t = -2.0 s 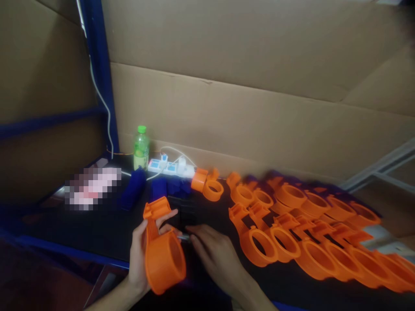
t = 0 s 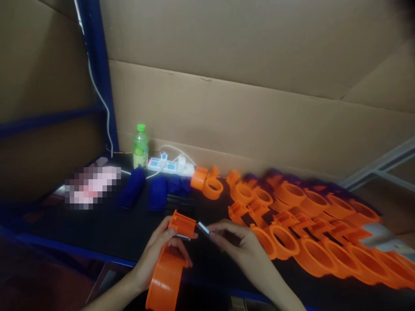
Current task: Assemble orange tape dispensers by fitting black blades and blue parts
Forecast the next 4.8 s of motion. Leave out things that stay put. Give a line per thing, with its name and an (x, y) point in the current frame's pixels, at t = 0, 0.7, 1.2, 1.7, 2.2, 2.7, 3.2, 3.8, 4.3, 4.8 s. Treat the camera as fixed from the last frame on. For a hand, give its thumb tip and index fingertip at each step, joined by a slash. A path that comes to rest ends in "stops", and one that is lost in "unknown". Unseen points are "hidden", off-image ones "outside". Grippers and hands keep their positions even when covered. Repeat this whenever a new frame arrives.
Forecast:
orange tape dispenser body: (169, 266) (172, 269) (172, 269) (174, 273) (174, 274) (168, 261) (170, 260) (175, 258) stops
serrated metal blade: (204, 229) (206, 235) (204, 230) (198, 228) (188, 224) (177, 211) (174, 208) (165, 206) stops
black roller: hidden hidden hidden hidden hidden (179, 197) (180, 198) (173, 210) (168, 213) (165, 215)
left hand: (175, 224)/(185, 223) (179, 229)/(186, 225) (179, 229)/(187, 227) (183, 234)/(188, 225) (184, 237)/(188, 224) (170, 221)/(181, 221) (168, 219)/(178, 216) (169, 218)/(169, 211) stops
right hand: (209, 231)/(205, 231) (210, 233)/(205, 232) (209, 232)/(206, 234) (205, 228)/(201, 229) (193, 225)/(192, 226) (179, 198)/(176, 191) (181, 197)/(178, 192) (183, 208)/(178, 202) (178, 212)/(171, 206) (178, 215)/(171, 209)

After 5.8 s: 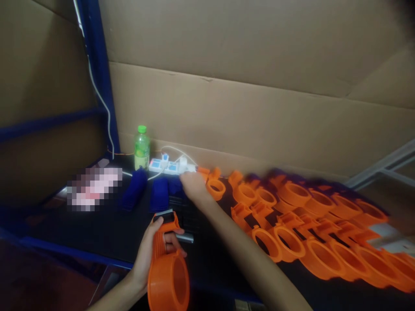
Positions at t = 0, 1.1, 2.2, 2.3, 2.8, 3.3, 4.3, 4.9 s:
orange tape dispenser body: (168, 266) (170, 263) (170, 263) (170, 265) (168, 268) (167, 268) (178, 269) (171, 262)
small blue side plate: (184, 183) (188, 198) (169, 214) (169, 215) (169, 218) (166, 217) (169, 215) (159, 216)
left hand: (162, 216)/(179, 228) (162, 215)/(175, 216) (161, 216)/(168, 219) (162, 215)/(169, 220) (163, 216)/(170, 226) (162, 216)/(173, 227) (161, 218)/(171, 215) (159, 216)/(175, 217)
right hand: (178, 183)/(181, 177) (184, 191)/(180, 188) (176, 221)/(167, 209) (177, 222)/(169, 210) (177, 224)/(170, 217) (174, 224)/(168, 221) (169, 221)/(174, 210) (172, 200)/(171, 175)

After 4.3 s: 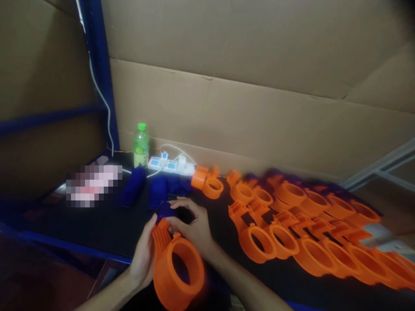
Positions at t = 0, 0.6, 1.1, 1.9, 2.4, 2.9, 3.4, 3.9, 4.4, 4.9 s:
orange tape dispenser body: (175, 263) (168, 257) (168, 257) (174, 247) (176, 256) (178, 254) (181, 253) (181, 253) (181, 255) (182, 266)
small blue side plate: (167, 212) (157, 213) (158, 216) (151, 213) (152, 218) (154, 218) (155, 219) (156, 220) (157, 224) (162, 246)
long blue cover: hidden (175, 184) (166, 188) (175, 206) (175, 219) (180, 222) (182, 223) (183, 225) (185, 228) (190, 252)
left hand: (159, 215)/(169, 212) (157, 212)/(173, 214) (159, 212)/(177, 216) (155, 213)/(163, 204) (156, 218)/(163, 208) (159, 219)/(160, 203) (162, 219)/(163, 204) (163, 220)/(162, 209) (163, 225)/(162, 207) (174, 249)/(171, 216)
right hand: (167, 217)/(172, 207) (170, 197)/(170, 173) (164, 182)/(167, 170) (172, 205)/(169, 201) (173, 229)/(174, 209) (178, 230)/(179, 214) (180, 229)/(182, 213) (180, 229)/(181, 215) (182, 235)/(183, 220) (186, 226)/(185, 227)

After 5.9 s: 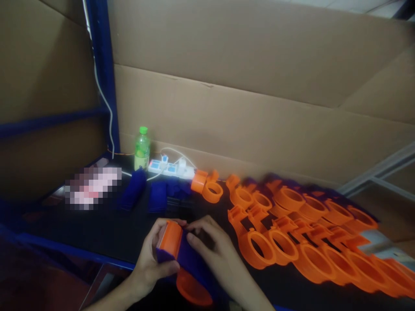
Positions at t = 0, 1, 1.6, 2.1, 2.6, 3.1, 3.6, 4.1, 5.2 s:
orange tape dispenser body: (188, 275) (263, 183) (263, 186) (263, 188) (265, 192) stops
orange tape dispenser body: (239, 194) (239, 194) (239, 194) (239, 194) (239, 194) (236, 190) (232, 190) (218, 184) (164, 257)
long blue cover: (196, 263) (259, 166) (262, 172) (265, 175) stops
left hand: (178, 263)/(176, 222) (171, 232)/(172, 211) (172, 229)/(174, 216) (173, 230)/(175, 218) (173, 230)/(176, 219) (173, 229)/(176, 218) (174, 231)/(173, 216) (173, 231)/(172, 210) (164, 218)/(171, 215)
right hand: (190, 231)/(187, 231) (257, 187)/(268, 175) unknown

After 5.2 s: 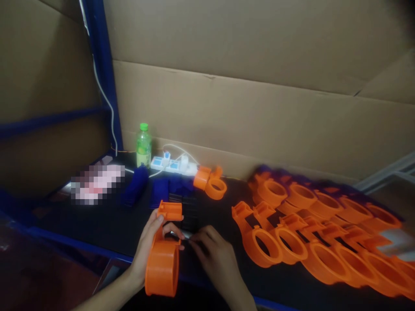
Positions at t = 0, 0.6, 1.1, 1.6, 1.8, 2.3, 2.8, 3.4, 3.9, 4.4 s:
orange tape dispenser body: (163, 253) (167, 261) (170, 265) (171, 272) (173, 276) (170, 271) (169, 269) (178, 266) (177, 274) (178, 273)
serrated metal blade: (188, 235) (205, 227) (205, 230) (202, 232) (198, 234) (191, 223) (190, 219) (185, 214) (194, 225) (194, 225)
black roller: hidden hidden hidden hidden hidden hidden (201, 229) (207, 229) (195, 233) (194, 233)
left hand: (165, 214)/(173, 211) (177, 220)/(185, 216) (183, 227)/(187, 213) (189, 240)/(195, 224) (194, 248)/(201, 234) (185, 231)/(191, 220) (183, 228)/(187, 219) (182, 225)/(185, 220) (189, 239)/(190, 232) (190, 239)/(189, 234)
right hand: (194, 238)/(192, 241) (211, 229)/(210, 234) (211, 231)/(212, 235) (208, 235)/(210, 241) (204, 235)/(208, 243) (206, 231)/(198, 219) (203, 232)/(197, 224) (215, 235)/(216, 228) (206, 239)/(208, 238) (204, 239)/(204, 241)

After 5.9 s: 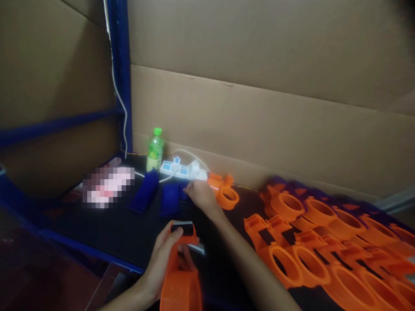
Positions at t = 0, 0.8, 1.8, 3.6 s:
orange tape dispenser body: (181, 276) (178, 246) (185, 247) hidden
serrated metal blade: (182, 223) (174, 206) (182, 213) hidden
black roller: (185, 230) (176, 213) (184, 219) hidden
small blue side plate: (185, 192) (196, 204) (199, 214) hidden
left hand: (182, 225)/(185, 225) (177, 208)/(180, 211) (182, 214)/(179, 212) unknown
right hand: (185, 188)/(189, 187) (199, 195)/(197, 196) (198, 220)/(194, 206) unknown

